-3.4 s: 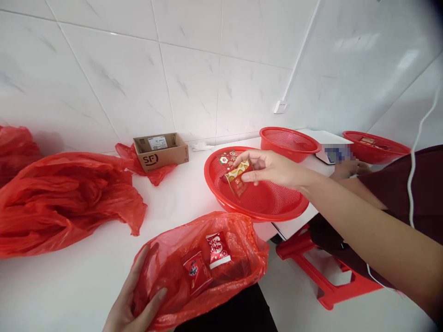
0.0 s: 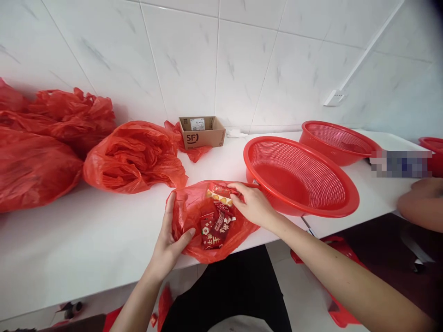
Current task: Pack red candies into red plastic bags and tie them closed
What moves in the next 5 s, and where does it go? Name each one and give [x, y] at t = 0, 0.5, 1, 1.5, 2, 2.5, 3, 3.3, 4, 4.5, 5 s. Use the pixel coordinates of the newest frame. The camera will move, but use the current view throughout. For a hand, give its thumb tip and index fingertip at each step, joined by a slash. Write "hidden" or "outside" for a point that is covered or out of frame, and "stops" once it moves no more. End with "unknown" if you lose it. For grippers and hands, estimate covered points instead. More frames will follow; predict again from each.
red plastic bag: [215, 221] [207, 223] [211, 227] [218, 194] [232, 218] [233, 207] [226, 208] [223, 229] [223, 218] [229, 241] [203, 215]
gold and red candy packet: [221, 195] [221, 208] [221, 208] hidden hidden hidden hidden hidden hidden hidden hidden
left hand: [194, 225]/[172, 193] [171, 238]/[161, 214] [162, 240]/[161, 242] [91, 131]/[96, 140] [147, 133]/[148, 134] [163, 161]/[158, 166] [239, 130]/[236, 107] [253, 152]/[238, 165] [218, 189]/[223, 179] [215, 173]/[233, 169] [147, 187]/[145, 203]
right hand: [233, 196]/[226, 188] [264, 221]/[255, 210] [251, 212]/[255, 218] [342, 119]/[319, 137] [305, 85]/[306, 127] [314, 111]/[313, 123] [283, 104]/[279, 115] [223, 134]/[203, 109] [244, 156]/[219, 150] [231, 180]/[220, 180] [259, 215]/[259, 226]

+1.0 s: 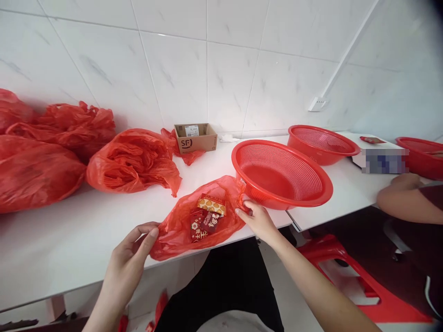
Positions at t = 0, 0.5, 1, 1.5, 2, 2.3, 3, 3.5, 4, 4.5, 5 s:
red plastic bag: [201, 219] [198, 182] [210, 201] [212, 194] [202, 190] [202, 209] [204, 202] [209, 221] [193, 207] [199, 209] [199, 208]
left hand: [156, 229]/[156, 233] [103, 136]/[105, 143] [144, 137]/[144, 139] [156, 158]/[153, 164] [206, 132]/[209, 117] [225, 149]/[214, 159] [201, 181]/[204, 172] [198, 168]/[212, 164] [144, 183]/[142, 199] [199, 201]/[207, 185] [197, 189]/[184, 201]
right hand: [238, 207]/[242, 212] [285, 123]/[274, 137] [252, 101]/[256, 129] [268, 118]/[268, 127] [238, 114]/[239, 122] [199, 136]/[185, 119] [219, 153]/[200, 149] [211, 173]/[203, 174] [241, 206]/[242, 216] [211, 210]/[215, 201] [224, 199]/[217, 198]

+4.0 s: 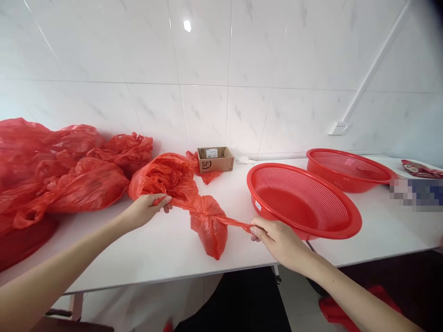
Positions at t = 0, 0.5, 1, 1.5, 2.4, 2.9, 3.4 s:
red plastic bag: [209, 224] [214, 228] [214, 227] [215, 217] [206, 233] [211, 232] [213, 231]
left hand: [171, 199]/[168, 212] [215, 219]/[223, 205] [213, 207]/[201, 218] [214, 196]/[206, 207] [196, 206]/[185, 217] [205, 211]/[204, 219] [204, 210]/[203, 219]
right hand: [254, 228]/[255, 239] [225, 229]/[229, 221] [239, 220]/[232, 218] [240, 217]/[233, 217] [231, 214]/[230, 217] [223, 220]/[222, 211] [241, 207]/[237, 206]

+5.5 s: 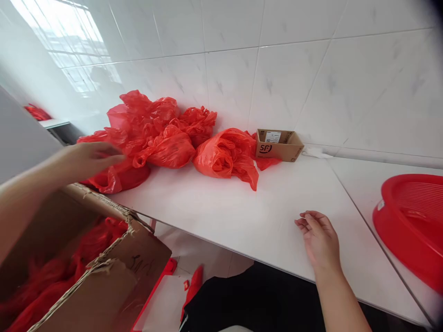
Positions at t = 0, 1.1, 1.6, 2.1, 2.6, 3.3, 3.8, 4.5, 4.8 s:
red plastic bag: hidden hidden hidden hidden [264, 161] [301, 216] [319, 216] [283, 198] [316, 216]
bundle of red plastic bags: [226, 155] [225, 155] [226, 157] [228, 159] [232, 170] [230, 165] [221, 162] stops
right hand: [305, 214]/[307, 214] [252, 192]/[248, 191] [310, 197]/[309, 200] [231, 166]/[231, 154] [280, 164]/[272, 162] [368, 211]/[367, 207] outside [371, 242]/[361, 236] [325, 237]/[327, 220]

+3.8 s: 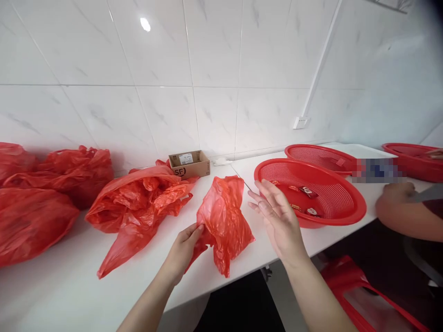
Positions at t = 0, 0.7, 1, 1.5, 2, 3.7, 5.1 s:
red plastic bag: [223, 221] [189, 225] [212, 228] [221, 226] [220, 251] [221, 242] [224, 237]
red candy packet with gold print: [311, 211] [311, 211] [311, 211] [311, 211] [311, 211] [286, 183] [229, 235]
red candy packet with dark emblem: [295, 207] [295, 207] [295, 207] [295, 207] [295, 207] [295, 207] [296, 218]
left hand: [206, 222]/[214, 227] [173, 228]/[168, 243] [238, 261]/[241, 258] [176, 233]/[175, 231] [215, 249]/[209, 234] [198, 230]/[196, 227] [193, 226]/[191, 222]
right hand: [261, 203]/[262, 185] [252, 223]/[249, 221] [220, 244]/[221, 226] [270, 215]/[265, 217] [250, 207]/[248, 209] [279, 172]/[273, 168] [290, 214]/[282, 202]

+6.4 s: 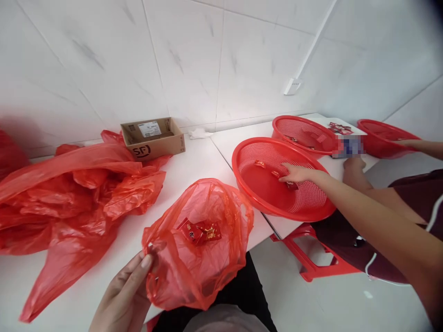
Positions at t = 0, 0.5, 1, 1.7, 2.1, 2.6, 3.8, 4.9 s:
red plastic bag: [199, 244] [198, 244] [195, 247] [191, 251] [188, 252] [190, 251] [190, 253] [198, 251]
dark red packet with white print: [291, 184] [275, 175] [263, 188] [227, 229] [226, 227] [226, 227] [205, 214] [193, 235]
small orange-red candy packet: [276, 172] [272, 173] [256, 182] [209, 208] [205, 216] [205, 219] hidden hidden
right hand: [279, 180]/[279, 166] [270, 176]/[271, 175] unknown

